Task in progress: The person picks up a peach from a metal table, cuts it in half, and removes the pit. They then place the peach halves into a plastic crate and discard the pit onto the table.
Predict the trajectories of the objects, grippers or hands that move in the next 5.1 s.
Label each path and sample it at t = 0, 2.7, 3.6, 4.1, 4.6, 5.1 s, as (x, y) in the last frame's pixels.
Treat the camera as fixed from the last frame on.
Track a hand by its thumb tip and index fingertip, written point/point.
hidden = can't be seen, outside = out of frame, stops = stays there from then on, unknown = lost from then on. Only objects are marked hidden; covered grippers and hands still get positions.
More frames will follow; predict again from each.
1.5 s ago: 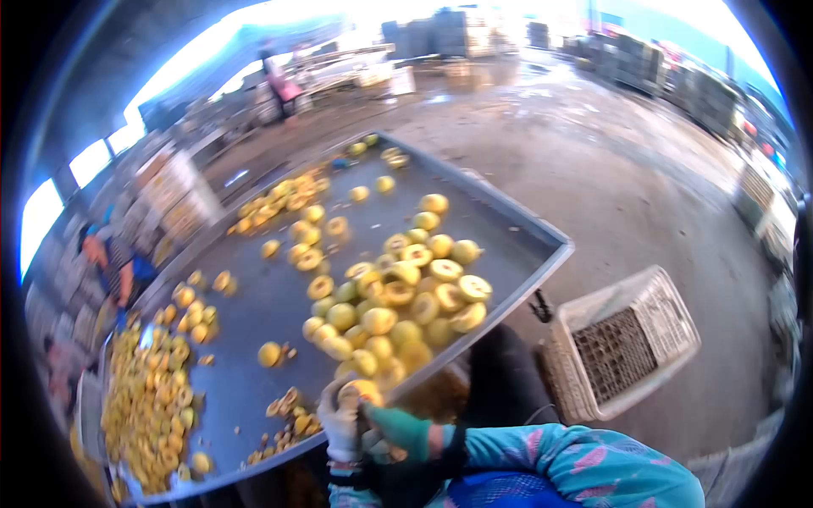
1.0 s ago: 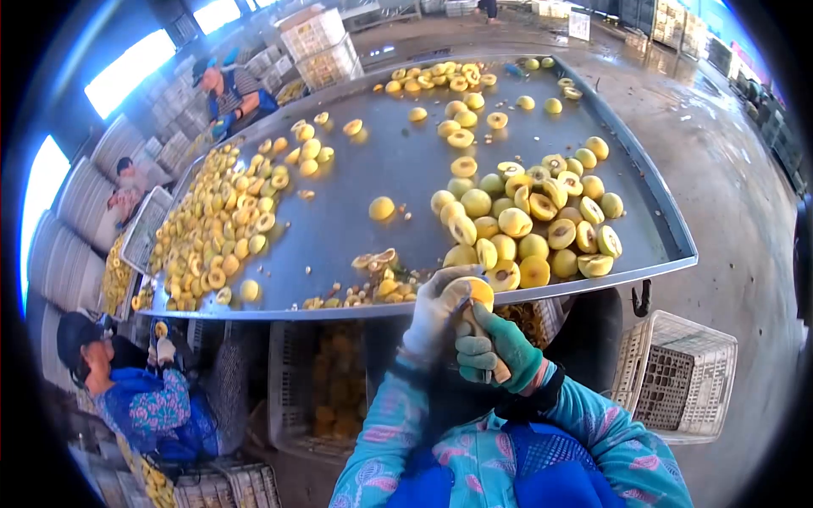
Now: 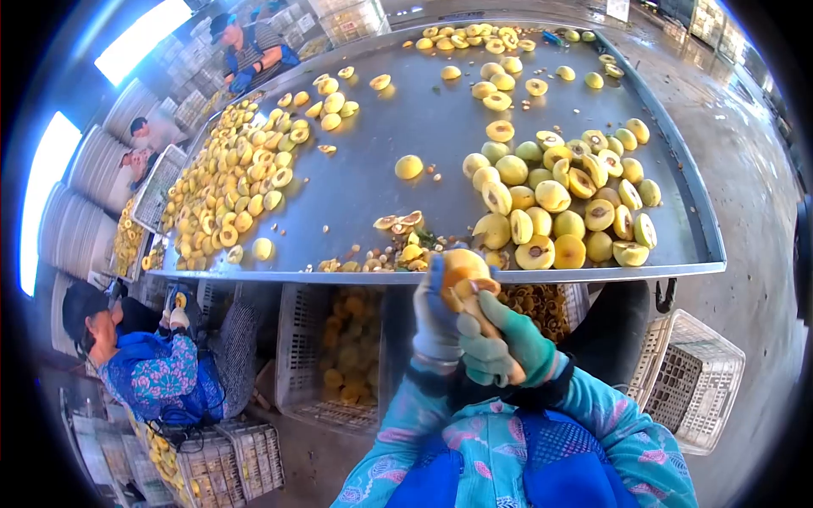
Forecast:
wooden-handled pitting knife: (492, 333) (498, 334) (494, 336) (491, 339) (496, 328) (538, 300)
left hand: (434, 255)/(464, 249) (345, 377)/(337, 375) (361, 312)/(351, 309) (359, 346)/(350, 343) (294, 321)/(290, 321) (367, 219)/(363, 202)
right hand: (491, 291)/(476, 327) (485, 298)/(481, 328) (489, 310)/(482, 330) (483, 309)/(481, 328) (488, 306)/(489, 325) (534, 266)/(526, 284)

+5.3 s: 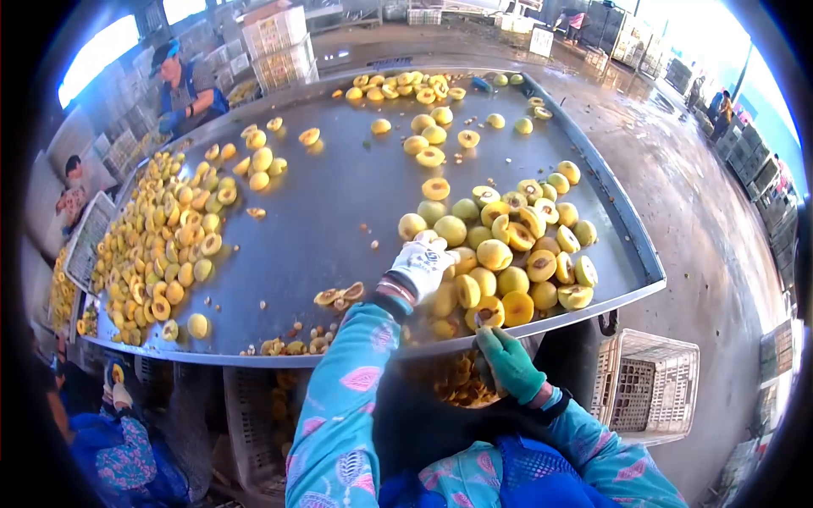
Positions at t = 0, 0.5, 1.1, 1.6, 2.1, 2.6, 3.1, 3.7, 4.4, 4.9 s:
wooden-handled pitting knife: (490, 362) (467, 351) (470, 389) (478, 380) (485, 374) (491, 367) (498, 361) (479, 350) (491, 390) (485, 391)
yellow peach half: (431, 243) (444, 322) (450, 336) (321, 380) hidden hidden hidden hidden hidden hidden
yellow peach half: (441, 298) (441, 298) (441, 298) (441, 298) (441, 298) (441, 298) (430, 283) (457, 326) (475, 341) hidden
left hand: (434, 259)/(447, 249) (451, 312)/(448, 299) (446, 322)/(447, 314) (318, 361)/(314, 358) (465, 394)/(459, 395) (468, 384)/(460, 385) (434, 294)/(436, 267) (445, 313)/(448, 300) (474, 320)/(475, 315) (357, 359)/(340, 352)
right hand: (483, 328)/(477, 339) (460, 345)/(467, 343) (459, 359)/(446, 372) (468, 378)/(463, 387) (483, 389)/(482, 384) (473, 365)/(471, 361) (492, 367)/(489, 358) (472, 348)/(481, 348) (482, 355)/(471, 385) (465, 373)/(468, 389)

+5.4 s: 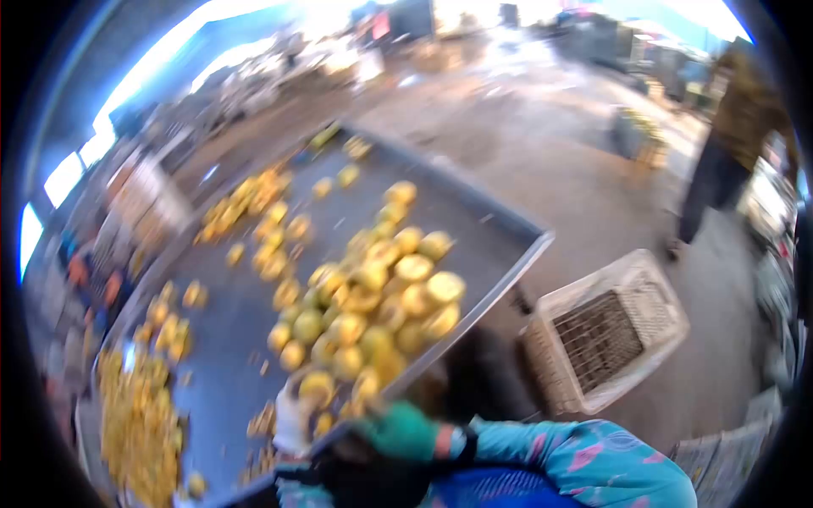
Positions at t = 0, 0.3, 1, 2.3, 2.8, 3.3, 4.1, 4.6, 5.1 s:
wooden-handled pitting knife: (364, 436) (349, 424) (365, 460) (335, 386) (346, 409) hidden hidden hidden hidden
yellow peach half: (316, 389) (324, 416) (281, 492) hidden hidden hidden hidden hidden hidden
yellow peach half: (348, 362) (348, 362) (348, 362) (319, 396) (330, 406) (338, 401) (359, 403) hidden hidden
left hand: (323, 390)/(317, 367) (296, 407)/(310, 393) (262, 479)/(263, 477) (318, 391)/(307, 376) (313, 401)/(304, 390) (333, 399)/(330, 387) (348, 389)/(352, 386) (301, 448)/(312, 439) unknown
right hand: (358, 427)/(353, 407) (339, 428)/(352, 420) (346, 441)/(357, 464) (329, 388)/(335, 373) (341, 411)/(350, 409) (347, 418)/(346, 422) (350, 427)/(352, 435) (339, 450)/(362, 471) unknown

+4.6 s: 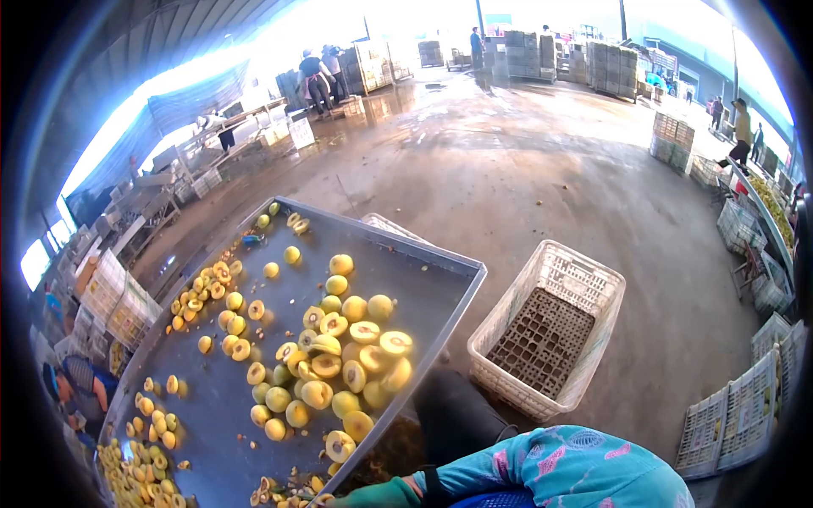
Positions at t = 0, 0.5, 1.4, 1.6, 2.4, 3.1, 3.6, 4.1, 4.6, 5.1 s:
wooden-handled pitting knife: hidden hidden (333, 485) (327, 473) (339, 498) (340, 494) hidden hidden outside (362, 504)
yellow peach half: (339, 446) (339, 446) (306, 482) (310, 491) (310, 486) (319, 487) (309, 498) (297, 491) (304, 499) outside

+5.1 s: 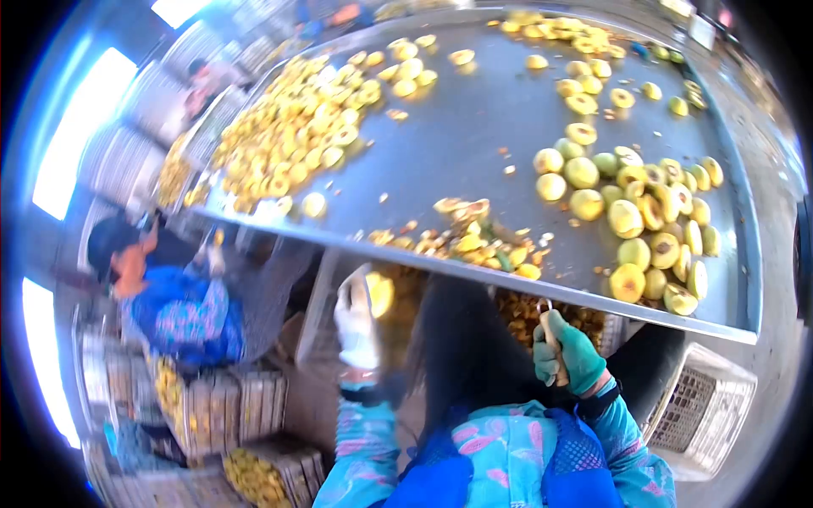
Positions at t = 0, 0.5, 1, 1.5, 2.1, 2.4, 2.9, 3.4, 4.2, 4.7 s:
wooden-handled pitting knife: (553, 340) (592, 299) (579, 267) (581, 304) (582, 345) (622, 350) hidden hidden hidden (605, 301)
yellow peach half: (550, 187) (546, 183) (565, 240) (577, 271) hidden hidden hidden hidden hidden hidden
orange-yellow peach half: (626, 282) (626, 282) (626, 282) (626, 282) (626, 282) (633, 290) (605, 284) hidden hidden hidden
yellow peach half: (625, 218) (625, 218) (625, 218) (625, 218) (625, 218) (625, 218) (625, 218) (625, 218) (598, 215) (573, 265)
left hand: (376, 279)/(372, 269) (564, 174)/(564, 168) (572, 220)/(578, 214) (601, 253)/(605, 261) (566, 246)/(559, 227) (642, 292)/(641, 269) (611, 264)/(613, 257) unknown
right hand: (556, 308)/(541, 333) (589, 284)/(581, 294) (566, 274)/(574, 269) (570, 284)/(552, 284) (592, 316)/(569, 337) (622, 338)/(604, 345) (605, 309)/(602, 315) unknown

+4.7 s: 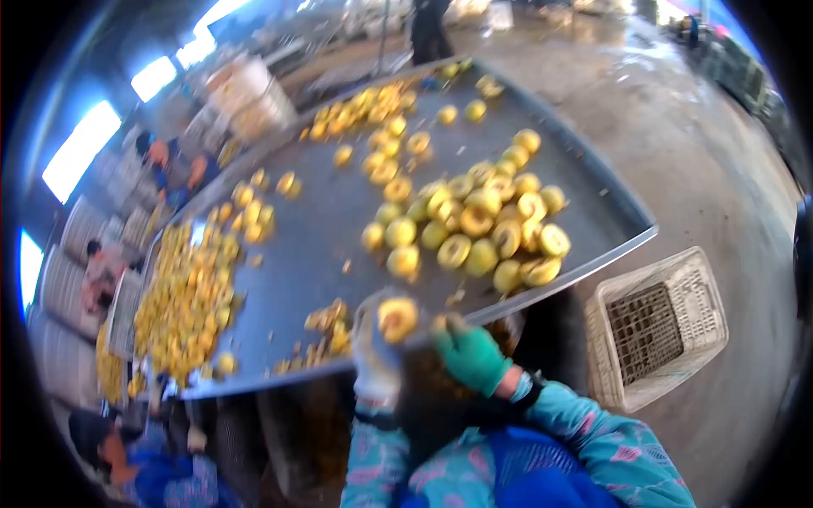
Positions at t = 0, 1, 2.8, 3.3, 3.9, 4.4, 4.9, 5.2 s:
wooden-handled pitting knife: (441, 328) (436, 381) (439, 376) (457, 311) (428, 308) (438, 332) (448, 358) (454, 373)
yellow peach half: (396, 319) (320, 387) hidden hidden hidden hidden hidden hidden
yellow peach half: (403, 262) (403, 262) (324, 373) hidden hidden hidden hidden hidden
greenish-yellow peach half: (400, 232) (400, 232) (400, 232) (389, 234) (413, 293) (429, 305) (440, 308) (435, 317)
left hand: (396, 311)/(391, 299) (315, 366)/(313, 363) (318, 347)/(316, 343) (398, 236)/(397, 224) (395, 279)/(403, 273) (423, 289)/(424, 281) (434, 286)/(438, 281) (415, 296)/(432, 296)
right hand: (432, 327)/(441, 327) (419, 350)/(419, 378) (425, 350)/(420, 374) (448, 299)/(449, 319) (422, 312)/(435, 311) (426, 333)/(419, 330) (436, 315)/(429, 343) (430, 328)/(430, 357)

